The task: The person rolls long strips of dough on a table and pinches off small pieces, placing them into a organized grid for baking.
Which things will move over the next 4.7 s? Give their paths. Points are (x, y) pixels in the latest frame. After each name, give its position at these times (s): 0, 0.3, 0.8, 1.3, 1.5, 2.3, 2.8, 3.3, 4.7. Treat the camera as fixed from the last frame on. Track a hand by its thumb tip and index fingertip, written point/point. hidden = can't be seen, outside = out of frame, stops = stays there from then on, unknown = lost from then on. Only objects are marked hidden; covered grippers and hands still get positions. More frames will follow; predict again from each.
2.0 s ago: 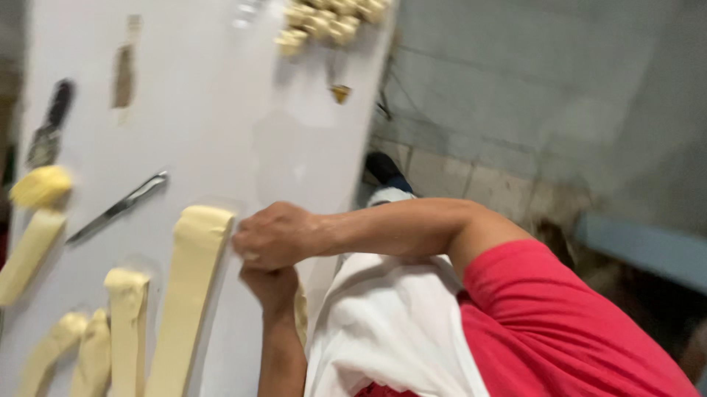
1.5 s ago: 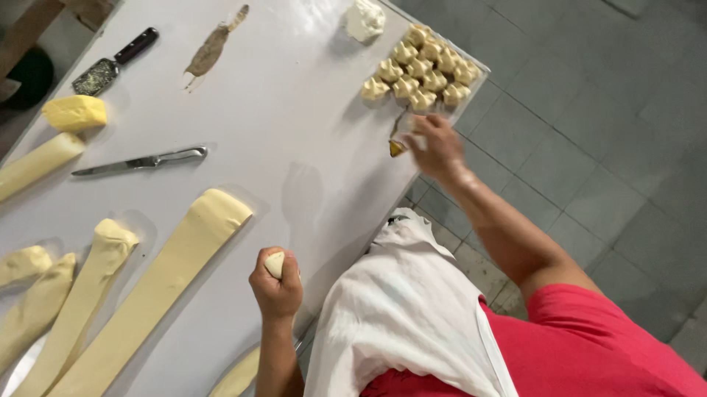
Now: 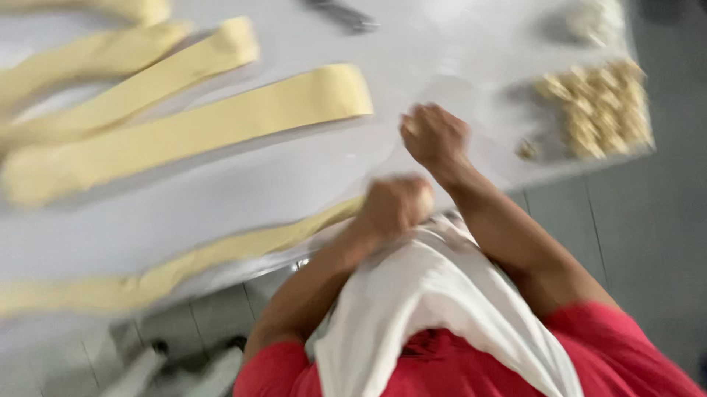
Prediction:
long rolled dough rope: (188, 265) (203, 264) (145, 303) (219, 250) (194, 254) (145, 295) (241, 251) (266, 257) (266, 256)
small dough piece: (411, 125) (482, 110) hidden hidden hidden hidden hidden hidden hidden
small dough piece: hidden hidden hidden hidden hidden (428, 138) (496, 132) (518, 115) (518, 115)
left hand: (438, 220)/(441, 209) (370, 168)/(363, 172) (381, 202)/(341, 148) (396, 175)/(384, 158) (380, 182)/(369, 165) (380, 194)/(374, 177) (359, 191)/(355, 189) (375, 209)/(346, 155) (360, 189)/(359, 177)
right hand: (405, 122)/(418, 116) (469, 117)/(479, 101) (418, 149)/(410, 134) (336, 173)/(335, 163) (327, 173)/(326, 162) (416, 139)/(418, 123) (485, 143)/(494, 131) (357, 195)/(348, 185) (502, 145)/(511, 133)

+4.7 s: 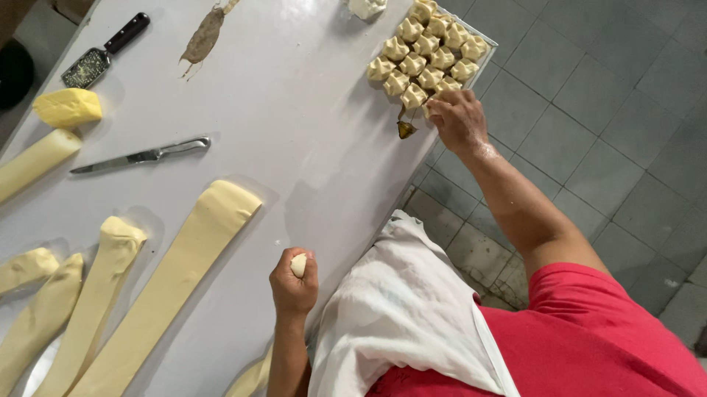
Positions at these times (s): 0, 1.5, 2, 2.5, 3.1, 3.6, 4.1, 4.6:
long rolled dough rope: (252, 377) outside (229, 393) outside outside outside outside outside
small dough piece: (432, 108) hidden (438, 85) stops
small dough piece: hidden hidden hidden hidden (345, 109) (351, 97) (356, 87) (361, 76)
left hand: (311, 254)/(304, 244) (297, 264)/(293, 266) (319, 266)/(252, 254) (308, 260)/(281, 252) (292, 263)/(290, 266) (335, 261)/(280, 240) (293, 263)/(276, 255) (296, 270)/(291, 270)
right hand: (428, 117)/(430, 101) (366, 118)/(365, 101) (299, 282)/(288, 264) (277, 265)/(285, 253) (338, 128)/(343, 104) (323, 254)/(316, 240) (266, 276)/(261, 273) (331, 138)/(336, 112)

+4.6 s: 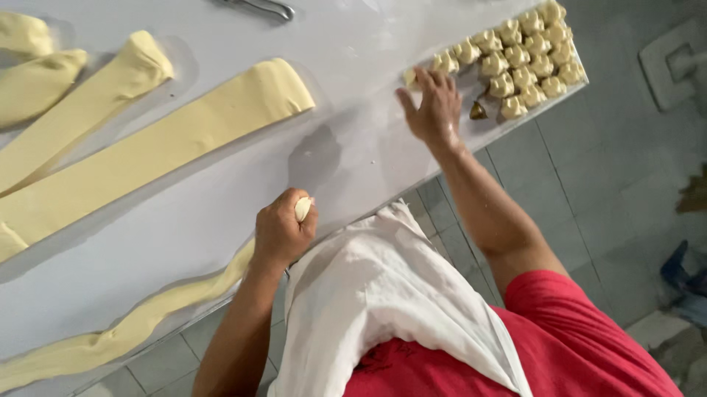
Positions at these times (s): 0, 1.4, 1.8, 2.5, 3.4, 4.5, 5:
long rolled dough rope: (133, 329) (140, 331) (155, 348) (150, 346) (173, 310) (193, 324) (143, 325)
small dough piece: (414, 77) (466, 44) stops
small dough piece: hidden (356, 111) (391, 105) (440, 57) stops
small dough piece: hidden hidden hidden hidden hidden (365, 104) (378, 73)
left hand: (320, 209)/(314, 207) (326, 227)/(320, 223) (311, 228)/(281, 199) (282, 209)/(260, 197) (305, 222)/(271, 184) (347, 205)/(341, 201) (243, 274)/(198, 253)
right hand: (396, 103)/(413, 81) (335, 136)/(355, 117) (369, 124)/(383, 96) (249, 206)/(264, 201) (363, 119)/(371, 96) (334, 111)/(354, 104) (362, 105)/(370, 88)

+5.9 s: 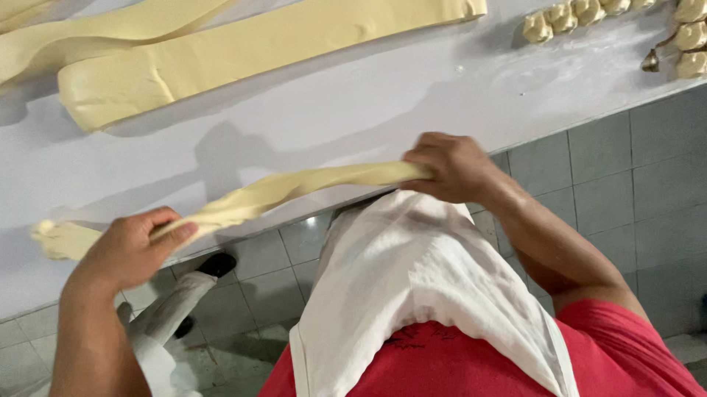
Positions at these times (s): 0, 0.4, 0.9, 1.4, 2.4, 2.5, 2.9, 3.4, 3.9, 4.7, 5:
long rolled dough rope: (249, 201) (376, 173) (400, 161) (376, 180) (397, 162) (401, 151) (376, 162) (382, 167) (392, 160) (390, 146) (385, 157)
small dough piece: hidden hidden hidden hidden hidden hidden hidden hidden (650, 78) outside outside
left hand: (196, 230)/(186, 241) (363, 182)/(355, 151) (390, 172)/(378, 142) (513, 152)/(508, 132) (564, 127)/(555, 122) (559, 128)/(547, 126) (548, 152)/(550, 76) (532, 143)/(532, 105) (531, 141)/(527, 135) (507, 134)/(501, 111) (516, 132)/(516, 121)
right hand: (405, 189)/(406, 165) (483, 180)/(494, 148) (476, 160)/(495, 124) (528, 134)/(537, 110) (599, 78)/(621, 71) (617, 68)/(628, 57) (529, 132)/(528, 118) (538, 111)/(545, 120) (557, 94)/(581, 90) (531, 105)/(537, 94) (533, 101)/(535, 107)

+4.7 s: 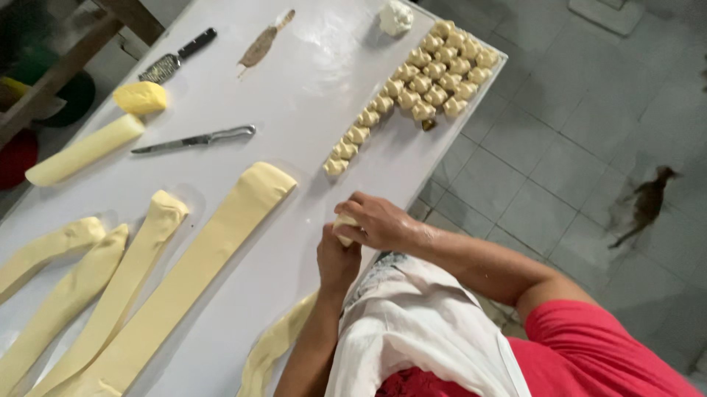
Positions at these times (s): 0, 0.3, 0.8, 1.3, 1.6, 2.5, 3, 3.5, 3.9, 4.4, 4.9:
long rolled dough rope: (274, 342) (275, 355) (277, 364) (305, 332) (287, 344) (267, 385) (271, 377) (264, 383) (266, 378) (266, 369) (271, 378)
small dough piece: hidden (355, 221) (430, 127) hidden hidden (413, 122) stops
small dough piece: hidden hidden hidden hidden hidden hidden (324, 248) (381, 130) (381, 123) stops
small dough piece: hidden hidden hidden hidden hidden hidden hidden hidden hidden (330, 240) (399, 140)
left hand: (360, 235)/(340, 227) (362, 230)/(355, 224) (342, 247)/(338, 248) (392, 244)/(371, 228) (381, 238)/(367, 222) (368, 249)/(324, 220) (353, 240)/(337, 235) (342, 252)/(338, 251) (361, 257)/(322, 228) (348, 238)/(337, 232) (349, 260)/(344, 259)
right hand: (339, 228)/(340, 212) (342, 217)/(351, 215) (426, 140)/(424, 125) (374, 225)/(369, 214) (363, 235)/(361, 225) (348, 247)/(341, 238) (325, 240)/(336, 236) (380, 144)/(383, 128) (340, 260)/(332, 246) (323, 235)/(335, 232) (396, 149)/(398, 138)

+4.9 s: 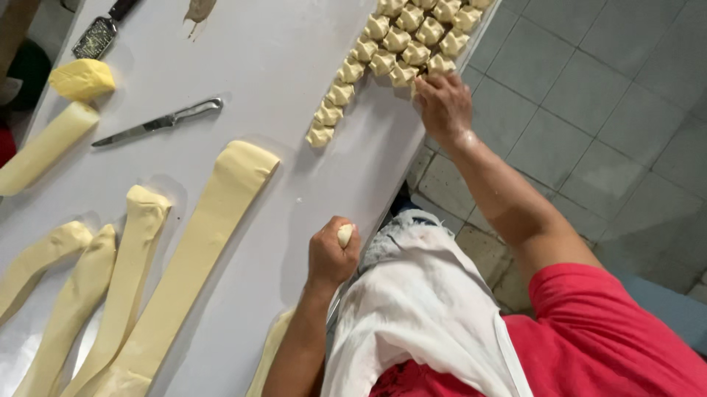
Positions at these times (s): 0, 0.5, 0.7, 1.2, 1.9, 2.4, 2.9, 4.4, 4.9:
long rolled dough rope: (274, 342) (269, 339) (262, 341) (256, 344) (266, 353) (268, 334) (260, 353) (255, 343) (274, 341)
small dough piece: (419, 87) (426, 62) (426, 62) (426, 62) (426, 62) (426, 62) (426, 62) hidden hidden
small dough piece: hidden hidden hidden hidden (285, 248) (344, 130) (391, 69) stops
left hand: (356, 225)/(351, 223) (349, 220)/(326, 208) (338, 211)/(317, 197) (361, 198)/(358, 197) (350, 214)/(328, 202) (369, 207)/(363, 206) (361, 208)/(323, 176) (349, 220)/(314, 191) (338, 200)/(326, 198)
right hand: (414, 97)/(417, 83) (321, 214)/(318, 204) (310, 212)/(316, 200) (360, 92)/(370, 70) (320, 216)/(321, 197) (347, 126)/(367, 116) (360, 175)/(352, 156) (325, 213)/(320, 202) (306, 198)/(316, 191)

